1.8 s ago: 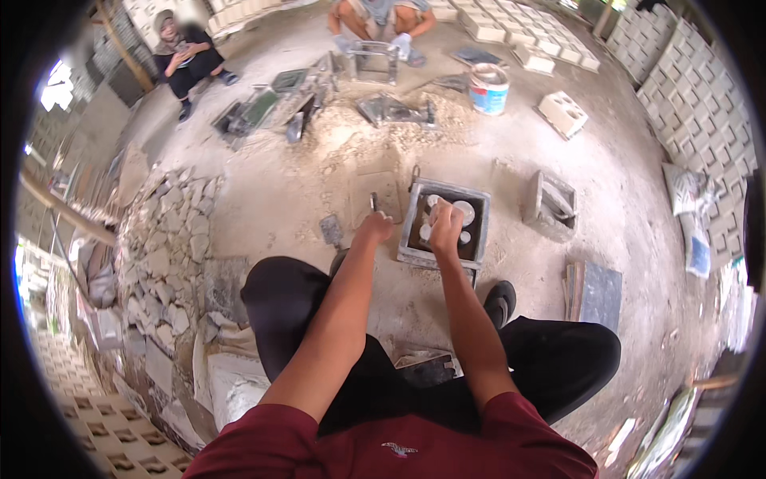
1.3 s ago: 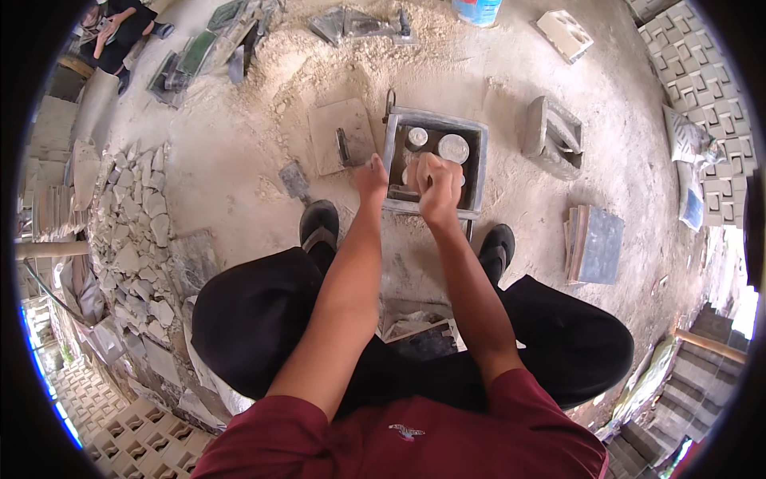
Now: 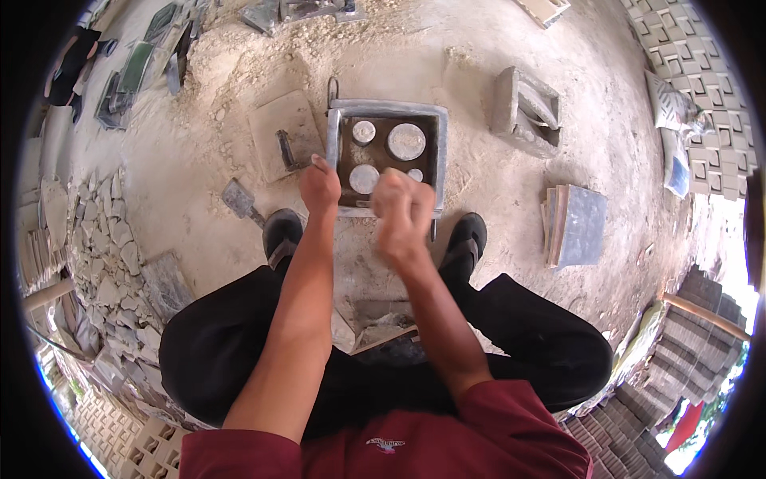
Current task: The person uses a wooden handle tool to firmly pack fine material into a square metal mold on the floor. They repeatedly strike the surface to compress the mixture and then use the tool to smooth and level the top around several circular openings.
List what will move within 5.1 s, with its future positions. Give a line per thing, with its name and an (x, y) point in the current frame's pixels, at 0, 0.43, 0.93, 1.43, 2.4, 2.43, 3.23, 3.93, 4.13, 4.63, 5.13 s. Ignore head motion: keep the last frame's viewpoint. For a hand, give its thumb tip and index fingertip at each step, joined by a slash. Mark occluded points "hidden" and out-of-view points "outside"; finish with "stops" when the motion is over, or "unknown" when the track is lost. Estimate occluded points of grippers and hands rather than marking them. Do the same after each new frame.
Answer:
T-shaped tamping tool with handle: (369, 205) (416, 200) (423, 199) (456, 199) (455, 177) (452, 175) (457, 121) (464, 145) (460, 148) (449, 174) (451, 190)
right hand: (397, 177)/(391, 209) (443, 181)/(443, 209) (449, 173)/(453, 201) (570, 180)/(522, 205) (514, 160)/(480, 178) (512, 151)/(480, 171) (507, 82)/(487, 102) (509, 110)/(498, 133) (505, 116)/(497, 139) (490, 135)/(475, 168) (491, 165)/(472, 199)

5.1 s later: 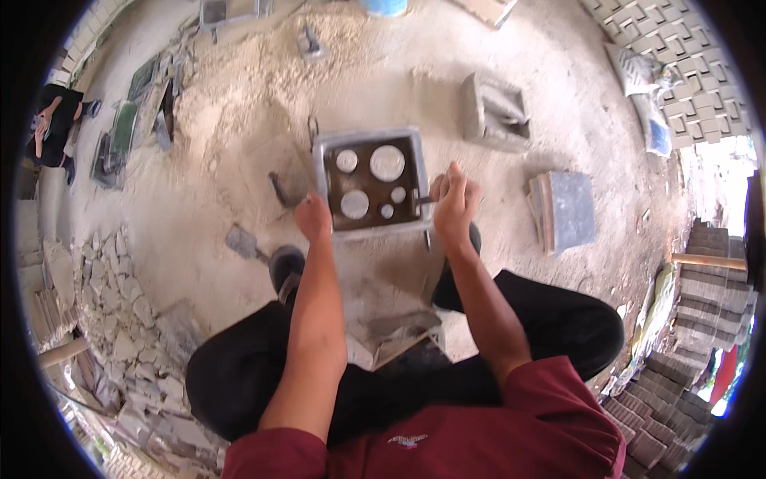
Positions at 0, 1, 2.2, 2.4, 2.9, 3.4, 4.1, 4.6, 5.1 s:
T-shaped tamping tool with handle: (426, 200) (418, 142) (422, 187) (428, 185) (430, 205) (426, 211) (418, 182) (406, 141) (409, 154)
right hand: (456, 169)/(447, 203) (438, 90)/(437, 124) (444, 146)/(437, 177) (452, 146)/(450, 180) (461, 169)/(448, 200) (451, 176)/(445, 210) (431, 151)/(433, 175) (408, 98)/(412, 114) (424, 119)/(427, 145)

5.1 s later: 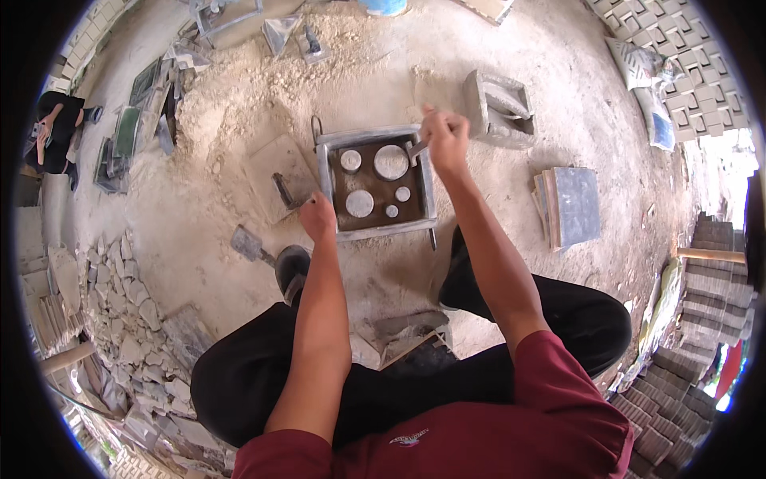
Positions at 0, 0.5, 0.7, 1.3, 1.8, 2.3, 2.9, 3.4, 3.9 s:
T-shaped tamping tool with handle: (418, 148) (427, 173) (428, 189) (426, 207) (410, 216) (375, 222) (346, 224) (352, 231) (398, 223)
right hand: (433, 113)/(437, 139) (442, 140)/(448, 168) (436, 156)/(443, 186) (453, 172)/(446, 201) (439, 187)/(429, 213) (410, 199)/(395, 222) (360, 189)/(355, 215) (368, 206)/(373, 235) (437, 201)/(432, 232)

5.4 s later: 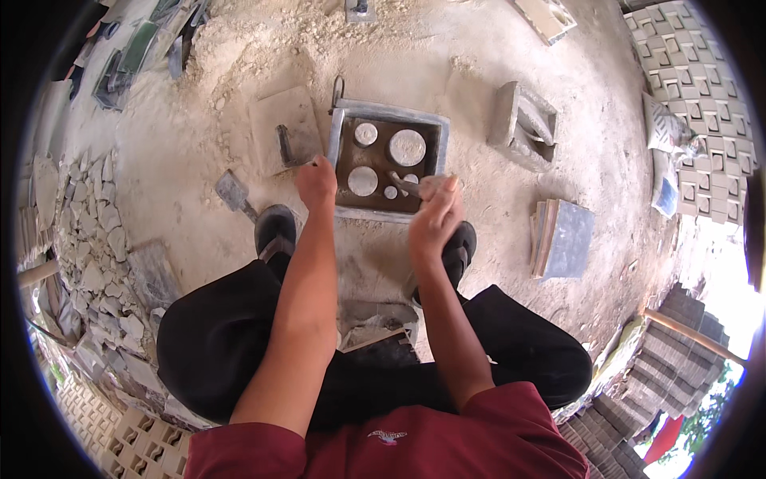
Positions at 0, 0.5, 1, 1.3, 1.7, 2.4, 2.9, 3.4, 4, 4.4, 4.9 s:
T-shaped tamping tool with handle: (410, 188) (395, 169) (380, 159) (361, 156) (362, 152) (359, 162) (369, 154) (355, 149) (354, 161) (388, 167) (405, 173)
right hand: (465, 186)/(439, 199) (428, 146)/(409, 168) (417, 125)/(405, 159) (389, 132)/(388, 159) (388, 117)/(389, 147) (398, 122)/(399, 157) (404, 126)/(401, 155) (388, 119)/(385, 150) (383, 129)/(390, 163) (428, 138)/(420, 170) (440, 142)/(439, 176)

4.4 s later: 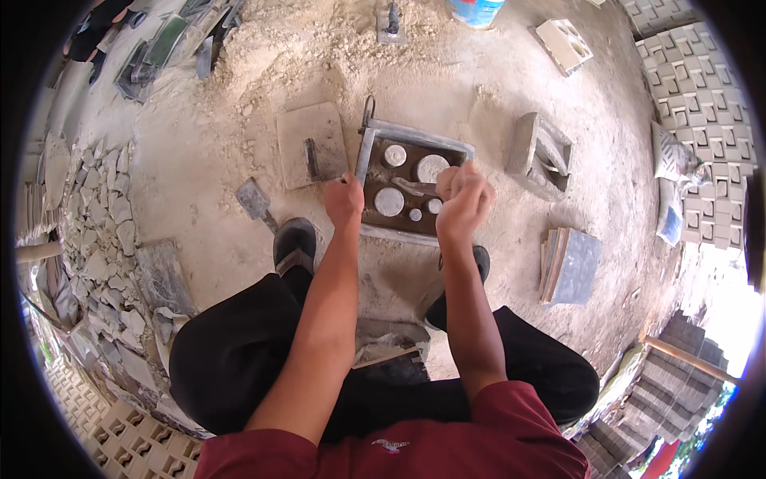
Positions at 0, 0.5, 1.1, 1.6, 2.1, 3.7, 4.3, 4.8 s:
T-shaped tamping tool with handle: (423, 188) (439, 195) (445, 199) (459, 196) (432, 197) (424, 178) (439, 185) (438, 193)
left hand: (346, 173)/(348, 186) (348, 174)/(350, 185) (345, 172)/(347, 183) (347, 172)/(348, 184) (348, 172)/(348, 185) (353, 173)/(354, 185) (347, 170)/(348, 183) (367, 167)/(355, 157)
right hand: (462, 163)/(453, 193) (473, 169)/(469, 200) (479, 180)/(480, 208) (506, 185)/(497, 206) (489, 185)/(467, 207) (460, 152)/(438, 175) (466, 150)/(463, 187) (480, 164)/(466, 197)

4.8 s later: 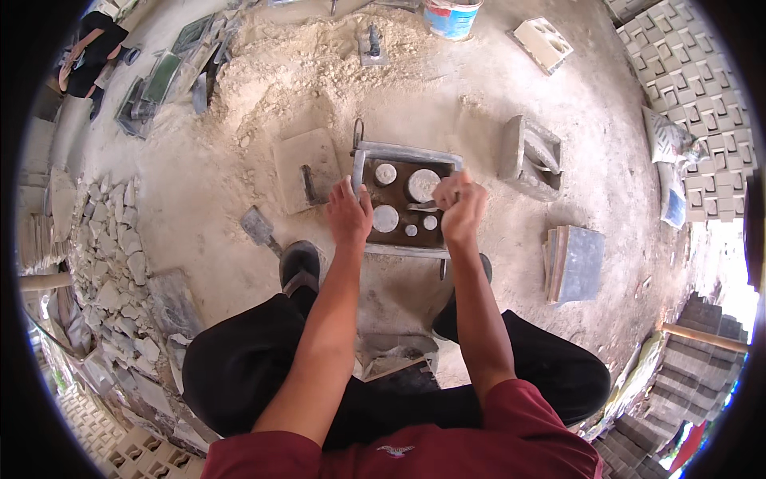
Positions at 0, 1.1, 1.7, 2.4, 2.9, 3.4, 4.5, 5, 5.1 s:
T-shaped tamping tool with handle: (427, 206) (380, 192) (400, 198) (415, 206) (421, 213) (442, 212) (413, 164) (406, 169) (407, 169)
left hand: (361, 188)/(350, 179) (333, 187)/(334, 191) (335, 186)/(336, 192) (336, 186)/(340, 196) (334, 185)/(335, 192) (339, 184)/(337, 193) (339, 188)/(339, 197) stops
right hand: (464, 173)/(454, 206) (394, 153)/(395, 181) (418, 167)/(423, 198) (431, 179)/(440, 208) (441, 187)/(452, 213) (470, 190)/(468, 218) (449, 103)/(435, 119) (445, 119)/(435, 130) (436, 123)/(437, 131)

